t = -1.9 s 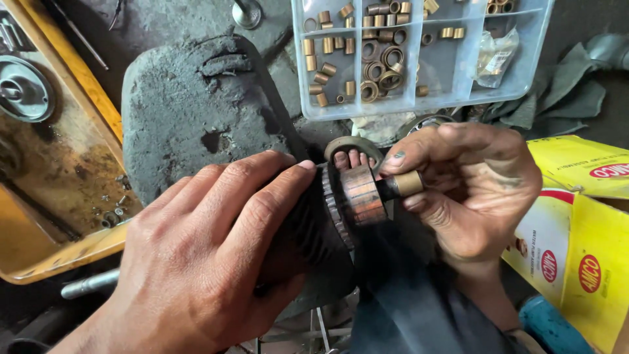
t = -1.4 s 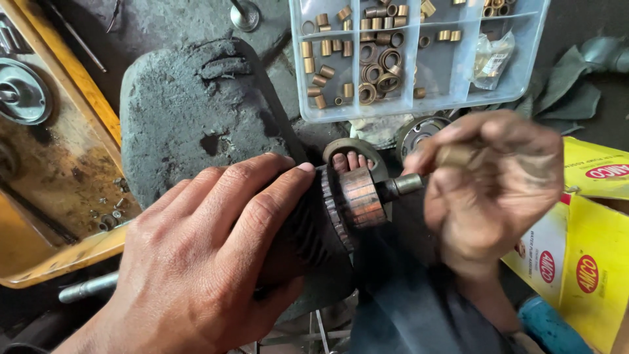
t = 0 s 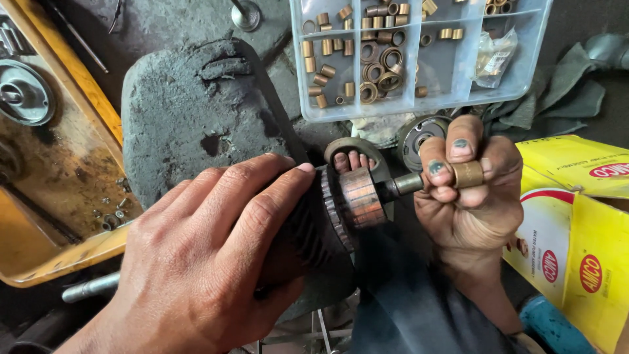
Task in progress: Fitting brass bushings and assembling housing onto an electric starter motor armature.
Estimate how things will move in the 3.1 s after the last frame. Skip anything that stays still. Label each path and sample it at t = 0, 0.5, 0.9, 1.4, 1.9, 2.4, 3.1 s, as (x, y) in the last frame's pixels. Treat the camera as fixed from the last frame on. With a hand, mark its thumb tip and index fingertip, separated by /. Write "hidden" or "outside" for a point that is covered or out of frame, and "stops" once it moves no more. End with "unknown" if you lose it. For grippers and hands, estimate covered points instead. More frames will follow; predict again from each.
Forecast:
starter motor armature: (258, 231) (259, 231) (258, 230) (258, 231) (258, 231) (258, 230) (213, 214)
bright brass bushing: (468, 174) (469, 177) (462, 174) (450, 173) (452, 171) (454, 169) outside
left hand: (292, 279)/(303, 166) (290, 283)/(302, 165) (290, 281)/(304, 165) (289, 282)/(305, 167) (289, 283)/(304, 166) (288, 285)/(304, 166) (261, 279)/(276, 136)
right hand: (468, 199)/(482, 179) (473, 196)/(486, 189) (458, 193)/(489, 184) (451, 178)/(491, 172) (447, 177)/(491, 167) (449, 178)/(491, 165) (543, 4)/outside

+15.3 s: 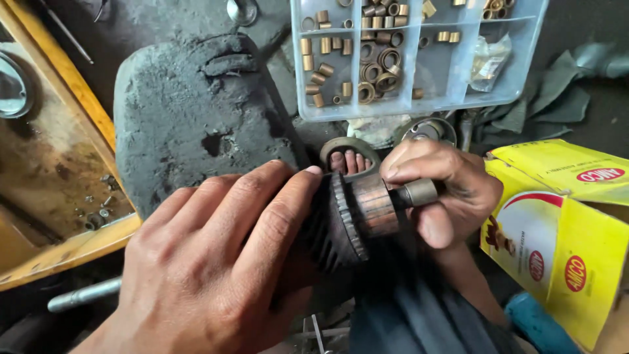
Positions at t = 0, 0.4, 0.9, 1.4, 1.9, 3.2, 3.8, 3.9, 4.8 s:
starter motor armature: (263, 238) (280, 236) (270, 232) (274, 235) (272, 240) (266, 243) (256, 245) (256, 246) (266, 263)
dull brass bushing: (420, 193) (435, 194) (426, 182) (422, 181) (427, 215) hidden hidden hidden hidden
left hand: (296, 280)/(311, 167) (299, 278)/(315, 166) (296, 277)/(310, 160) (295, 278)/(303, 160) (300, 263)/(321, 183) (309, 272)/(327, 180) (304, 286)/(322, 188) (303, 286)/(321, 188) (268, 307)/(287, 197)
right hand: (422, 216)/(402, 166) (393, 138)/(385, 145) (368, 117)/(372, 117) (427, 190)/(412, 167) (423, 132)/(391, 136) (475, 96)/(430, 84) (353, 186)/(347, 182) (347, 189)/(342, 185) (361, 122)/(350, 118)

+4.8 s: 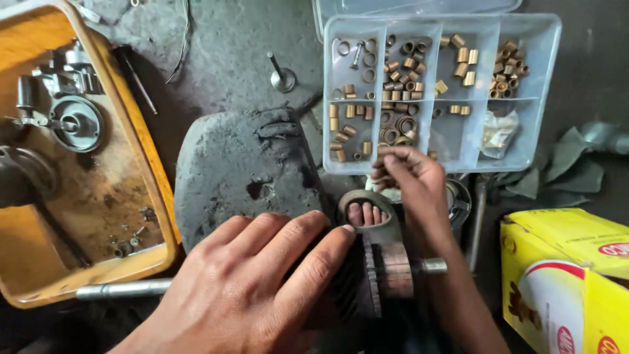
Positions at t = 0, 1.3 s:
starter motor armature: (290, 278) (304, 247)
clear plastic compartment box of bushings: (437, 93) (459, 88)
left hand: (311, 315)/(337, 227) (116, 297)/(130, 273)
right hand: (388, 159)/(378, 155) (449, 149)/(438, 160)

